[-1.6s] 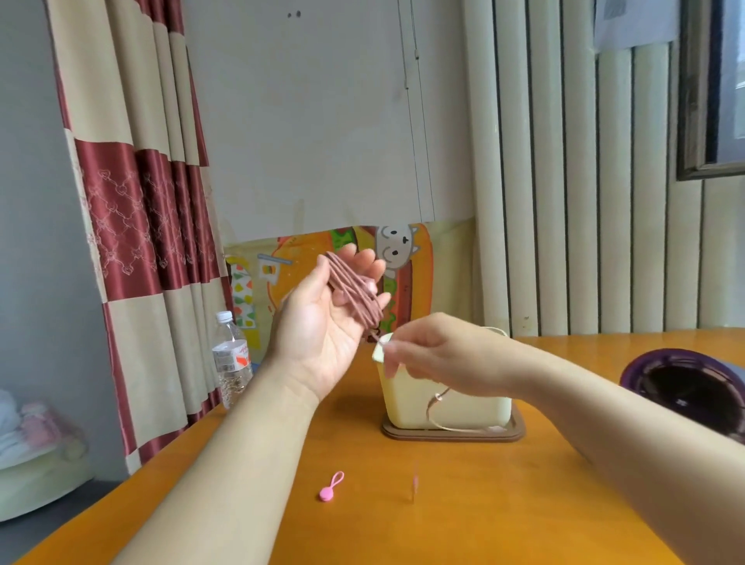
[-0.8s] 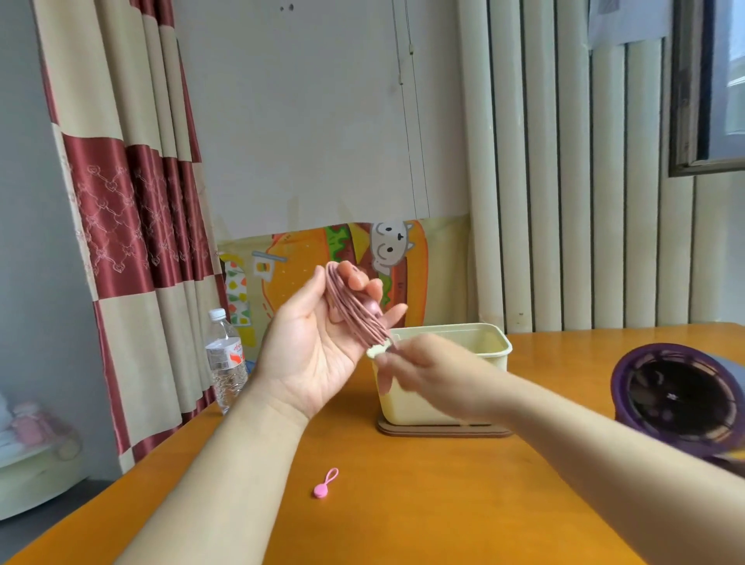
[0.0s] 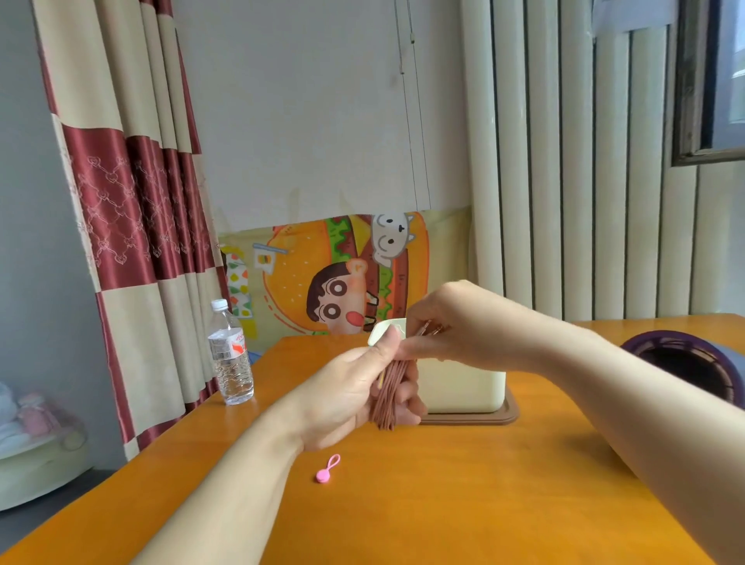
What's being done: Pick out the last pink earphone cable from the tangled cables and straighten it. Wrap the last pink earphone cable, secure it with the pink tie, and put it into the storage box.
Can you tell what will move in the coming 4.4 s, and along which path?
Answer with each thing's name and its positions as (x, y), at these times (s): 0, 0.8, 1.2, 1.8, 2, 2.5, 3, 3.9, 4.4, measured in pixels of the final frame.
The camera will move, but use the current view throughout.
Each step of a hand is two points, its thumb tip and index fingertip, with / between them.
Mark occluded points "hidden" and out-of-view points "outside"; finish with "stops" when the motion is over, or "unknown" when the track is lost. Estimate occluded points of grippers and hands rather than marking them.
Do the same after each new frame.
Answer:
pink earphone cable: (390, 387) (397, 392) (395, 397) (408, 405) (415, 396) (400, 425) (373, 396) (282, 411) (390, 396)
pink cable tie: (327, 471) (327, 471) (327, 471) hidden hidden hidden hidden (328, 476) (418, 411)
left hand: (401, 334)/(431, 372) (391, 351)/(387, 381) (391, 361)/(390, 393) (400, 383)/(403, 404) (405, 391)/(401, 409) (404, 401)/(416, 428) (365, 402)/(356, 392) (292, 405)/(300, 423) (401, 392)/(415, 403)
right hand: (384, 350)/(414, 351) (396, 382)/(403, 387) (385, 382)/(395, 387) (394, 390)/(400, 393) (391, 388)/(394, 393) (389, 390)/(391, 401) (357, 380)/(364, 391) (323, 476)/(321, 475) (415, 412)/(415, 410)

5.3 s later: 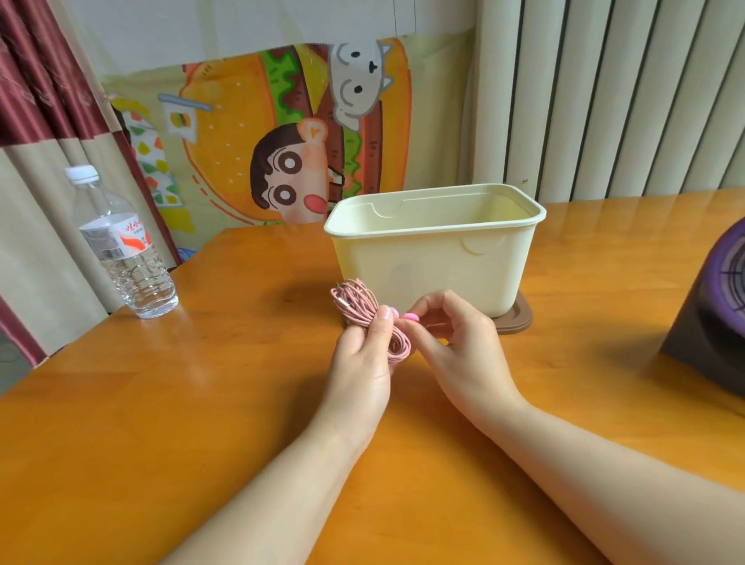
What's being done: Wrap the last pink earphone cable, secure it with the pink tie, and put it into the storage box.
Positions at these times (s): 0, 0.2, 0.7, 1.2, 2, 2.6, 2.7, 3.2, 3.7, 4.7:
pink earphone cable: (370, 317) (366, 323) (388, 387) (386, 386) (396, 364) (372, 312) (369, 309) (436, 377) (430, 357) (394, 341)
pink cable tie: (405, 317) (415, 315) (406, 390) (397, 380) (403, 363) (370, 334) (367, 331) (421, 359) (405, 326) (400, 324)
left hand: (387, 306)/(410, 316) (383, 311)/(402, 324) (418, 377)/(413, 399) (417, 389)/(410, 403) (399, 332)/(429, 370) (373, 287)/(394, 332) (365, 290)/(381, 341) (436, 330)/(409, 411) (421, 324)/(399, 378) (398, 308)/(402, 329)
right hand: (396, 318)/(408, 320) (420, 299)/(431, 307) (366, 348)/(371, 348) (363, 351)/(373, 360) (387, 338)/(383, 325) (371, 340)/(369, 300) (361, 378)/(354, 340) (421, 354)/(402, 353) (412, 309)/(408, 318) (404, 318)/(390, 307)

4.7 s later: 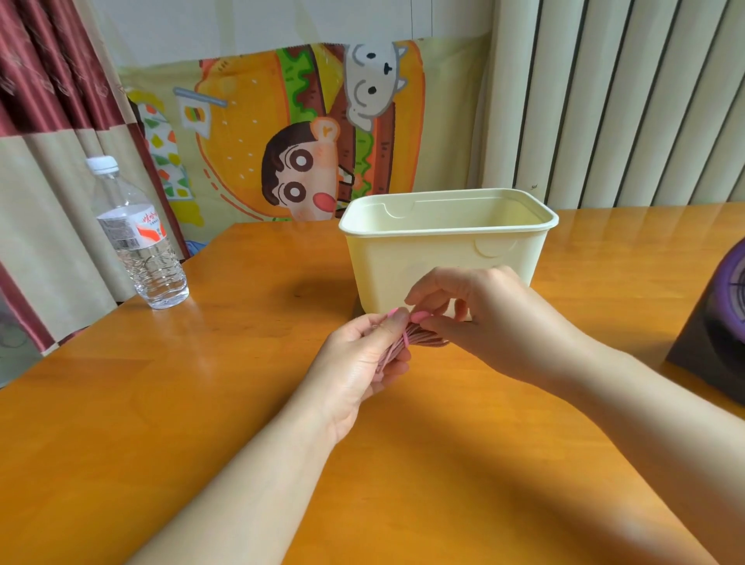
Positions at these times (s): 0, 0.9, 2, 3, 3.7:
pink earphone cable: (407, 339) (421, 336) (401, 323) (448, 193) hidden
pink cable tie: (413, 323) (411, 319) (419, 310) (449, 208) hidden
left hand: (413, 307)/(415, 327) (405, 299)/(417, 321) (414, 317)/(403, 282) (382, 235)/(386, 214) (392, 245)/(399, 228)
right hand: (417, 316)/(404, 306) (409, 313)/(407, 297) (418, 310)/(417, 307) (465, 206)/(461, 196) (451, 177)/(441, 175)

